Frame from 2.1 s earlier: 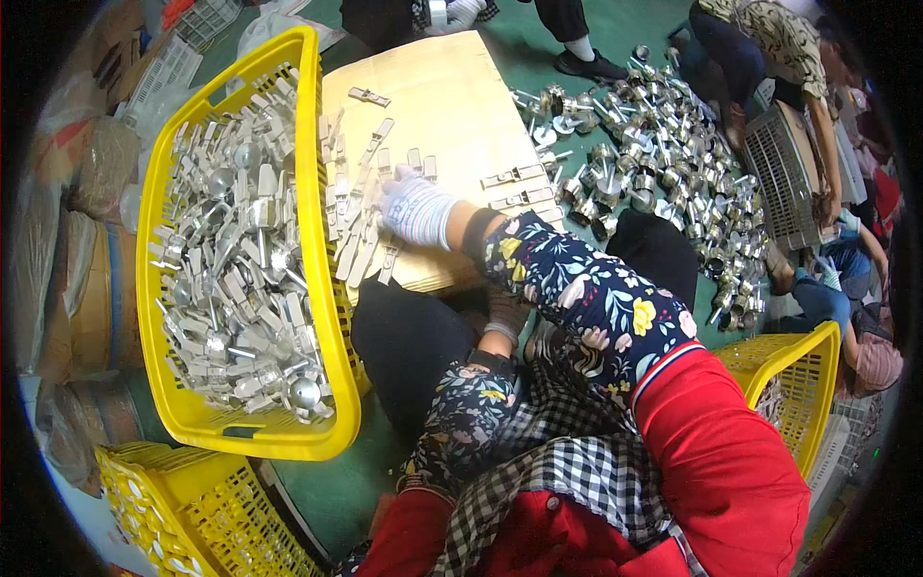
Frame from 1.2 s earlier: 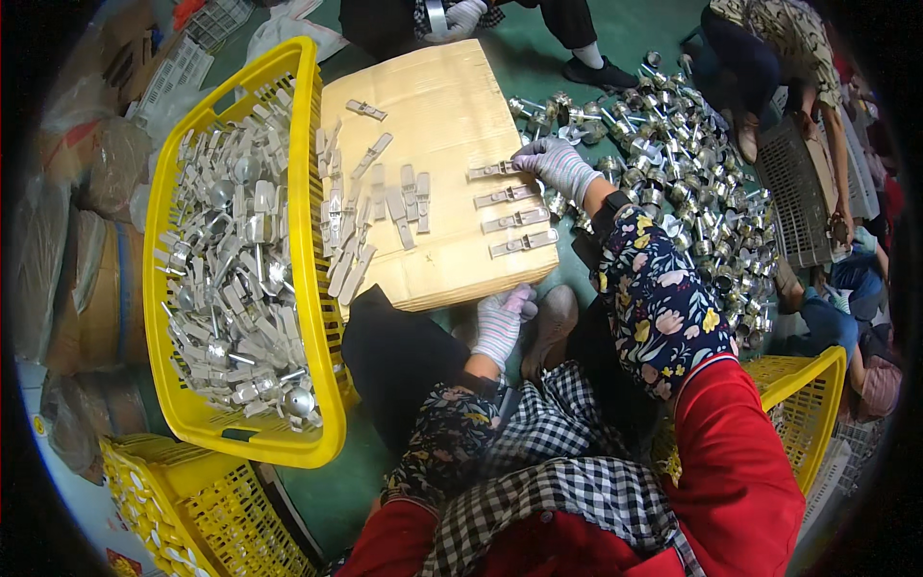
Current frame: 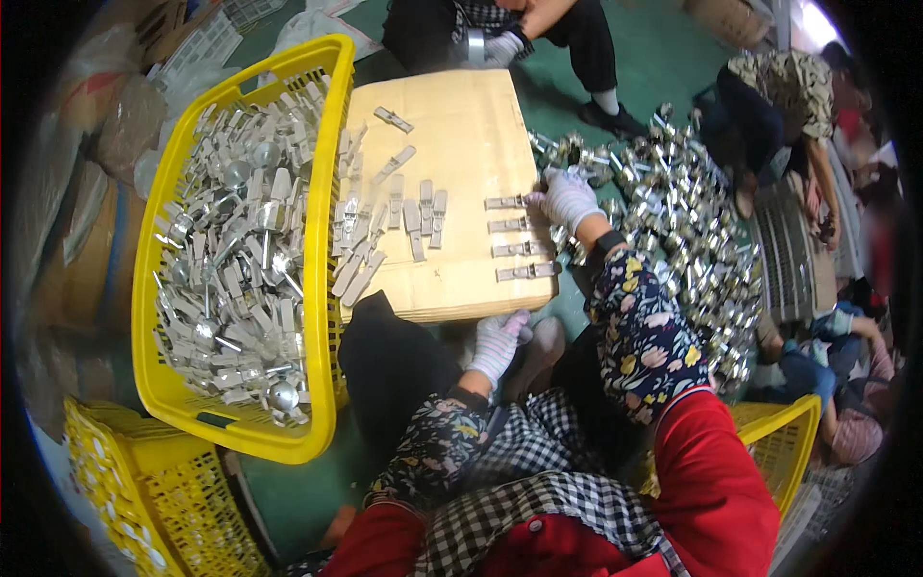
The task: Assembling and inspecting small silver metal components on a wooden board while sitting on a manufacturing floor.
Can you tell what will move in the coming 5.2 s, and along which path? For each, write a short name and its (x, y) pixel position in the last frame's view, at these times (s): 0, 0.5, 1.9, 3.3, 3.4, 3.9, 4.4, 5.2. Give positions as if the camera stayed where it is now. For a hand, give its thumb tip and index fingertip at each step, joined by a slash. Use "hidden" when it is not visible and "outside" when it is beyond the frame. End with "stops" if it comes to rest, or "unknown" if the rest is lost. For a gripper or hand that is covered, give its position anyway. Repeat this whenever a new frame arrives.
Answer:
flat silver metal clip: (438, 218) (435, 228) (414, 247) (509, 179) (504, 179) (512, 180) stops
flat silver metal clip: (414, 229) (414, 229) (414, 229) (414, 229) (414, 229) (409, 252) (498, 151) (502, 158)
strip of clear tape: (515, 238) hidden (506, 171) (520, 239) (514, 238) (495, 155) (518, 222) (515, 230)
left hand: (525, 313)/(530, 322) (529, 315)/(535, 311) (519, 323)/(526, 317) (528, 320)/(532, 323) (524, 320)/(530, 322) (520, 321)/(526, 324) (528, 326)/(534, 326) (527, 334)/(530, 331)
right hand: (533, 198)/(548, 189) (443, 221)/(444, 209) (449, 256)/(448, 247) (527, 176)/(532, 175) (525, 176)/(535, 172) (446, 236)/(451, 227) (516, 151)/(514, 149) (522, 153)/(524, 156)

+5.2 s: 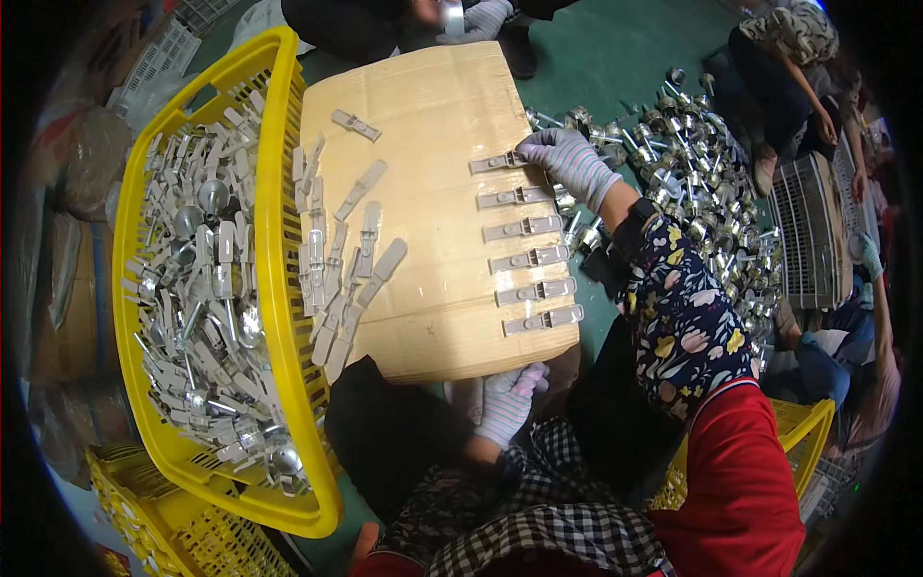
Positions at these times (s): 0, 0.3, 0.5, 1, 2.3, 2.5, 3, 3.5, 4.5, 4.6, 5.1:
round metal cup with stem: hidden hidden hidden hidden hidden hidden hidden (606, 298) (513, 299) stops
strip of clear tape: (519, 245) (520, 241) (515, 243) (496, 221) (475, 201) (490, 202) (494, 195) (520, 187) (514, 197) (508, 204) (493, 207)
left hand: (539, 369)/(542, 363) (538, 369)/(542, 364) (535, 368)/(540, 365) (518, 355)/(523, 356) (512, 349)/(516, 355) (516, 348)/(521, 353) (529, 336)/(532, 339) (544, 340)/(549, 342) (546, 343)/(554, 349) (541, 336)/(549, 343) (460, 319)/(441, 280)
right hand: (523, 151)/(524, 153) (521, 154)/(529, 149) (524, 156)/(533, 141) (679, 191)/(693, 191) (589, 321)/(597, 310) (606, 329)/(605, 320) (671, 362)/(658, 348) (613, 337)/(622, 254) (541, 328)/(518, 279) (538, 334)/(516, 280) (524, 322)/(510, 287)

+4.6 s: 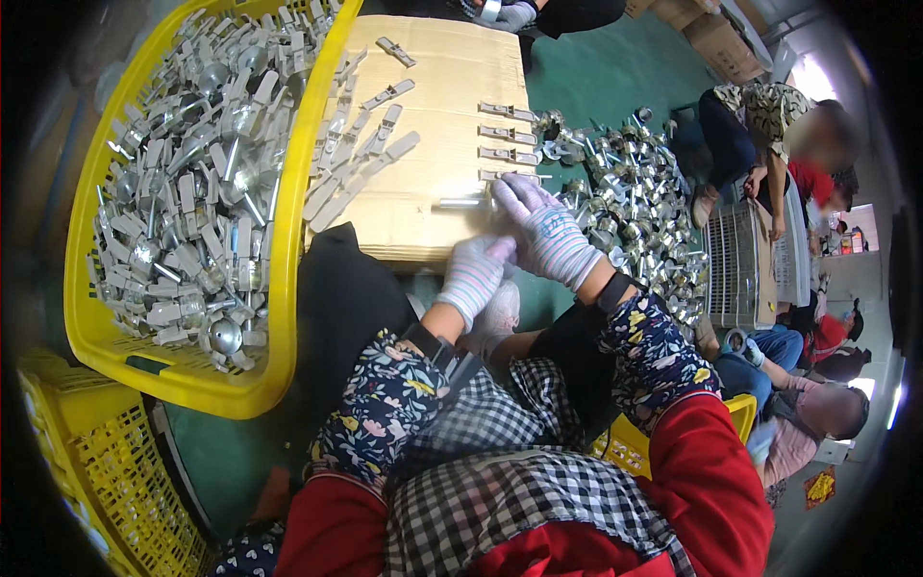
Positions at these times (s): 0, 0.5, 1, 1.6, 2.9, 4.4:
round metal cup with stem: (493, 203) (497, 205) (503, 205) (502, 190) (512, 160) (515, 143)
strip of clear tape: (498, 144) (506, 119) (506, 119) (500, 115) (501, 81) (494, 63)
left hand: (510, 242)/(513, 254) (491, 152)/(473, 137) (509, 229)/(480, 194) (515, 189)/(474, 195) (491, 157)/(493, 150) (505, 134)/(498, 127)
right hand: (508, 240)/(504, 182) (500, 223)/(498, 187) (504, 190)/(506, 187) (506, 217)/(511, 153) (519, 154)/(521, 116) (517, 164)/(516, 106)

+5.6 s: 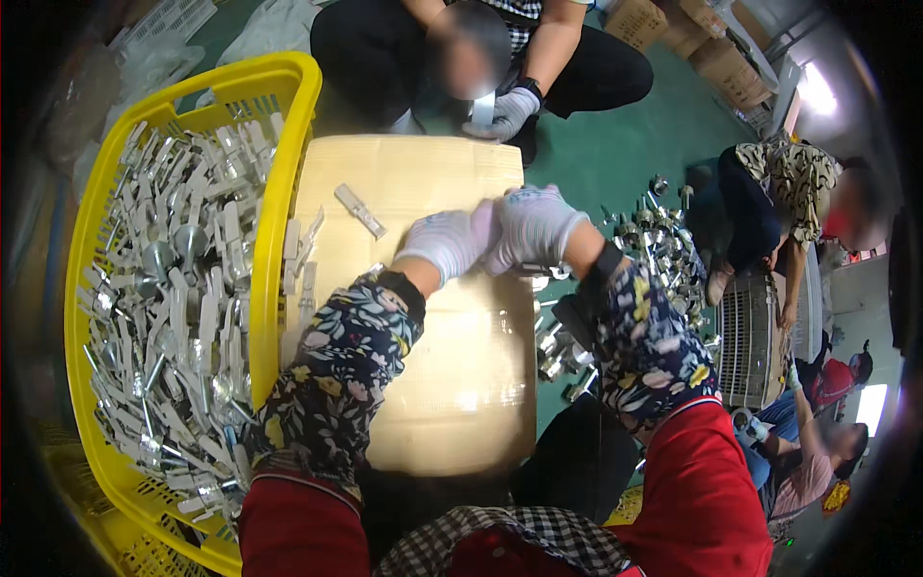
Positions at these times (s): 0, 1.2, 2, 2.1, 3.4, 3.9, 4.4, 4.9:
round metal cup with stem: (490, 235) (481, 416) (486, 343) (490, 332) (482, 221) (486, 190) stops
strip of clear tape: (486, 166) (489, 282) (489, 232) (492, 221) (487, 157) (488, 140) (494, 131) hidden
left hand: (489, 219)/(474, 220) (482, 395)/(470, 386) (481, 322)/(479, 331) (490, 322)/(482, 317) (476, 206)/(460, 205) (484, 175)/(474, 173) (488, 155)/(469, 194) (481, 178)/(477, 163)
right hand: (501, 268)/(511, 231) (500, 444)/(498, 402) (497, 351)/(508, 319) (506, 370)/(513, 329) (509, 249)/(508, 221) (494, 217)/(505, 178) (498, 216)/(510, 172) (499, 205)/(505, 169)

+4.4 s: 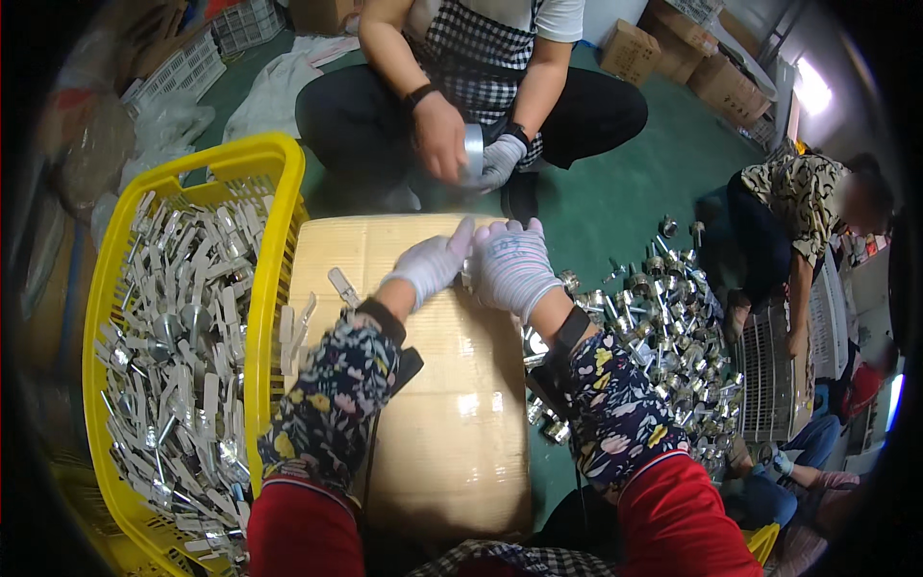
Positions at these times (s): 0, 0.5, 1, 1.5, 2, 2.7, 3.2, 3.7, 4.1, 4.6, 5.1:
round metal cup with stem: (472, 264) (470, 268) (467, 285) (474, 470) outside outside outside outside outside outside outside
left hand: (469, 228)/(457, 268) (464, 253)/(461, 236) (465, 256)/(446, 274) (437, 515)/(435, 492) outside outside outside outside unknown
right hand: (483, 292)/(492, 244) (481, 281)/(486, 242) (479, 302)/(483, 274) (667, 439)/(589, 373) outside outside unknown

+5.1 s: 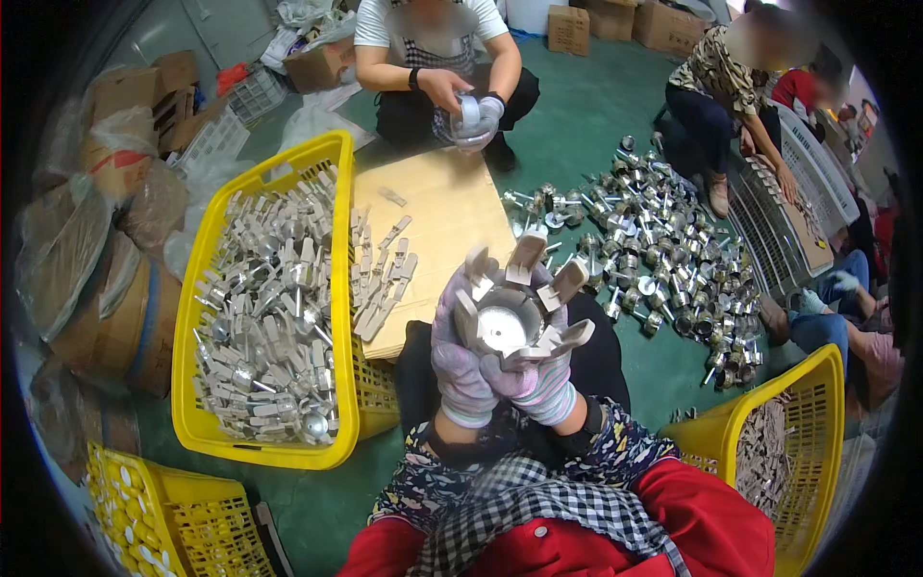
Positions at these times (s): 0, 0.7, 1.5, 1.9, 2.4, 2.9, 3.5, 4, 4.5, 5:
round metal cup with stem: (509, 320) (530, 291) (513, 309) (494, 293) (501, 299) (509, 293) (296, 346) hidden hidden hidden
left hand: (466, 336)/(450, 276) (450, 311)/(517, 272) (531, 355)/(484, 320) (468, 323)/(482, 292) (453, 311)/(513, 316) (523, 324)/(520, 318) (300, 384)/(286, 393) (412, 250)/(398, 238) (411, 151)/(422, 169) (455, 127)/(470, 146)
right hand: (482, 369)/(527, 268) (507, 349)/(510, 270) (539, 342)/(502, 297) (517, 309)/(493, 292) (545, 290)/(508, 290) (541, 288)/(525, 269) (505, 339)/(500, 334) (572, 323)/(568, 302) (607, 335)/(604, 324) (606, 324)/(600, 320)

